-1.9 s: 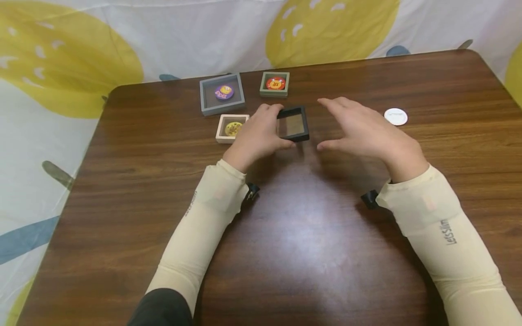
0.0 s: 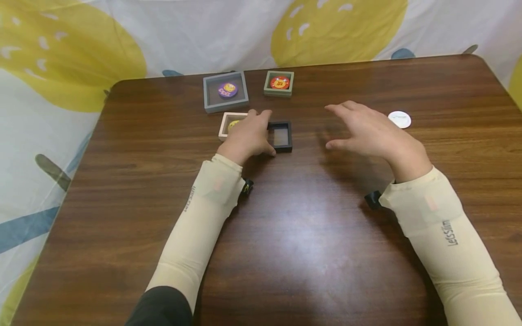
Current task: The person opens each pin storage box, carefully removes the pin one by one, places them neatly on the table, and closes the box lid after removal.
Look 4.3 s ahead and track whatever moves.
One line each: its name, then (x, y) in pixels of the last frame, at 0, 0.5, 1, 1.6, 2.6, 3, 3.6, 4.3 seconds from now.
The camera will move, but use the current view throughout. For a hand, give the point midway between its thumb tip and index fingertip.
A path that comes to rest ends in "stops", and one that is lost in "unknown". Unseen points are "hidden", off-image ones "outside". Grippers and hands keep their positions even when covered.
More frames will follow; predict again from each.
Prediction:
pale pink square pin box: (232, 124) (232, 124) (232, 124) (239, 125) (253, 107) (257, 107) (277, 106) (296, 117)
round yellow pin: (233, 125) (233, 125) (233, 125) (240, 126) (254, 110) (258, 109) (277, 109) (297, 120)
left hand: (269, 135) (249, 125) (242, 128) (239, 129) (253, 115) (258, 114) (275, 110) (293, 118)

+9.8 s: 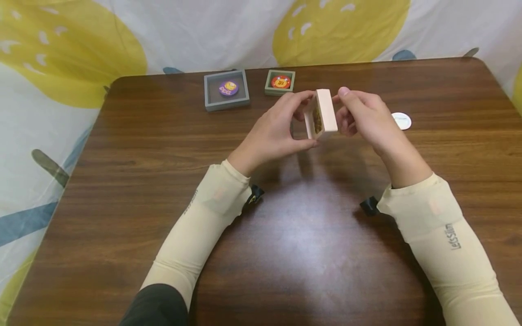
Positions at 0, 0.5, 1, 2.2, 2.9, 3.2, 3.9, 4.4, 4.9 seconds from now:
left hand: (308, 122) (309, 124) (308, 123) (305, 124) (306, 122) (309, 119) (312, 119) (302, 106) (298, 111)
right hand: (326, 101) (316, 111) (318, 105) (309, 111) (311, 109) (310, 110) (310, 115) (308, 111) (315, 105)

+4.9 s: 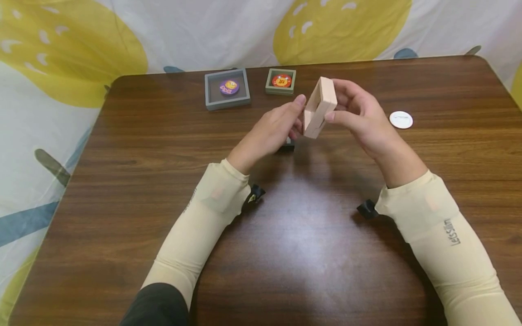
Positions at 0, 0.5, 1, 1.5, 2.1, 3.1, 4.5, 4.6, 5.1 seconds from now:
pale pink square pin box: (320, 107) (311, 107) (309, 115) (307, 110) (308, 109) (314, 116) (307, 129) stops
left hand: (298, 110) (301, 105) (298, 109) (298, 109) (300, 113) (296, 114) (299, 136) stops
right hand: (316, 104) (308, 114) (304, 118) (303, 118) (314, 112) (313, 118) (300, 132) stops

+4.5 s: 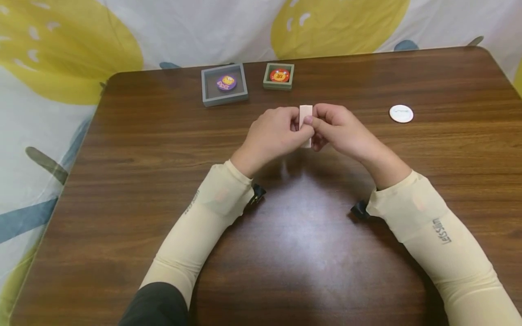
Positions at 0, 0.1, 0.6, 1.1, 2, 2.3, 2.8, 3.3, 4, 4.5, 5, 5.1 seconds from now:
pale pink square pin box: (306, 125) (304, 125) (304, 125) (304, 123) (311, 118) (308, 118) (307, 112) (307, 108) (302, 104) (303, 106) stops
round yellow pin: hidden hidden hidden hidden hidden (303, 123) (303, 117) (303, 112) (300, 110) (301, 112) (309, 111) (315, 107)
left hand: (298, 132) (299, 132) (297, 135) (295, 134) (307, 126) (308, 125) (303, 115) (302, 116) (298, 110) (297, 113) stops
right hand: (298, 128) (298, 128) (297, 131) (296, 130) (303, 115) (303, 114) (307, 109) (309, 104) (313, 103) (304, 118) stops

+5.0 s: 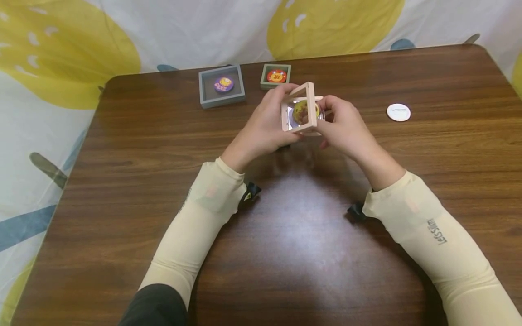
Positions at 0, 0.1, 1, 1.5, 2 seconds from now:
round yellow pin: (306, 111) (312, 107) (328, 93) stops
right hand: (302, 121) (304, 118) (319, 103) stops

